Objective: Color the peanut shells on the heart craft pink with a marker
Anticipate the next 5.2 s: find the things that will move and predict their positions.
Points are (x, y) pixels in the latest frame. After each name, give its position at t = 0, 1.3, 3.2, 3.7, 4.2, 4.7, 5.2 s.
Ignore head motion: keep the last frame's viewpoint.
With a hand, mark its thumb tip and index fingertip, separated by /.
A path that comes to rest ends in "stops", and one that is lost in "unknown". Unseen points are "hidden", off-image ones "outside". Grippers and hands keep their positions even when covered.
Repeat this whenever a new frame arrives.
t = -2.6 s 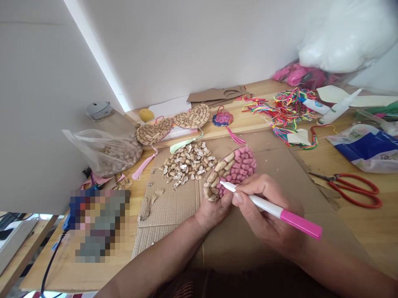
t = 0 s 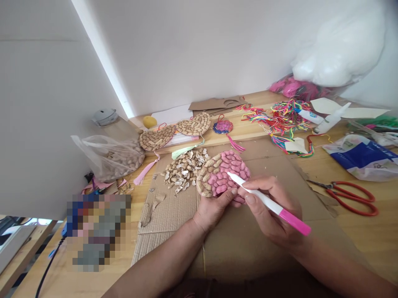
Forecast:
partly pink peanut shell heart: (225, 176) (233, 178) (241, 203) (241, 202) (240, 204) stops
white and pink marker: (269, 203) (268, 198) (268, 200) (266, 196) (262, 198) (266, 202) (263, 200)
left hand: (240, 186)/(237, 182) (241, 193)/(234, 186) (251, 205)/(247, 196) (246, 201)/(244, 195) (245, 198)/(243, 193) (247, 202)/(243, 200) (244, 202)/(241, 200)
right hand: (247, 195)/(246, 189) (249, 193)/(249, 189) (247, 197)/(245, 197) (248, 195)/(244, 196) (242, 198)/(241, 195) stops

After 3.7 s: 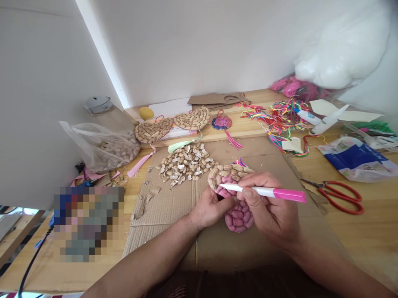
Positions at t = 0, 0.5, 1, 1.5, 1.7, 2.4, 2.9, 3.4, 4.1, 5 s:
white and pink marker: (262, 191) (258, 193) (262, 197) (259, 195) (261, 198) (261, 199) (262, 199) (260, 197) (263, 194) (262, 194)

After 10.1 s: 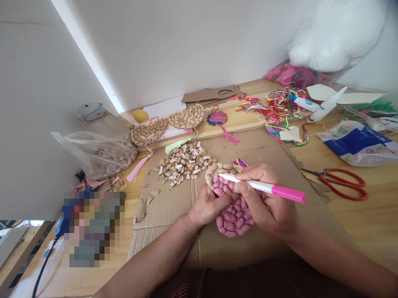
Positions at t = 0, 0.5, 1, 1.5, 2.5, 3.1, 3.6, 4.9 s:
white and pink marker: (262, 186) (260, 190) (261, 189) (258, 198) (258, 199) (253, 179) (218, 151) (222, 141)
left hand: (239, 193)/(238, 187) (238, 193)/(237, 190) (239, 193)/(237, 188) (240, 195)/(237, 190) (239, 193)/(237, 186) (238, 188)/(236, 183) stops
right hand: (239, 187)/(236, 181) (237, 189)/(235, 185) (238, 188)/(235, 182) (236, 193)/(234, 192) (236, 194)/(235, 194) (234, 181)/(230, 179) (209, 159)/(211, 160) (212, 151)/(214, 154)

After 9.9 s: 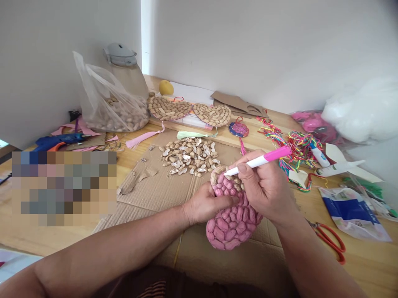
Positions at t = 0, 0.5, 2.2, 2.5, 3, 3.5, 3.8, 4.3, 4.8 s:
white and pink marker: (257, 162) (261, 163) (269, 158) (283, 158) (234, 217) (270, 201) (279, 161) (266, 164) (264, 163)
left hand: (245, 204)/(241, 196) (240, 201)/(236, 199) (241, 198)/(239, 187) (244, 195)/(240, 184) unknown
right hand: (240, 167)/(237, 167) (240, 167)/(238, 167) (251, 160)/(245, 163) (262, 156)/(256, 158) (218, 206)/(208, 204) (237, 193)/(232, 184) (262, 161)/(249, 163) (249, 166)/(242, 170) (249, 163)/(243, 168)

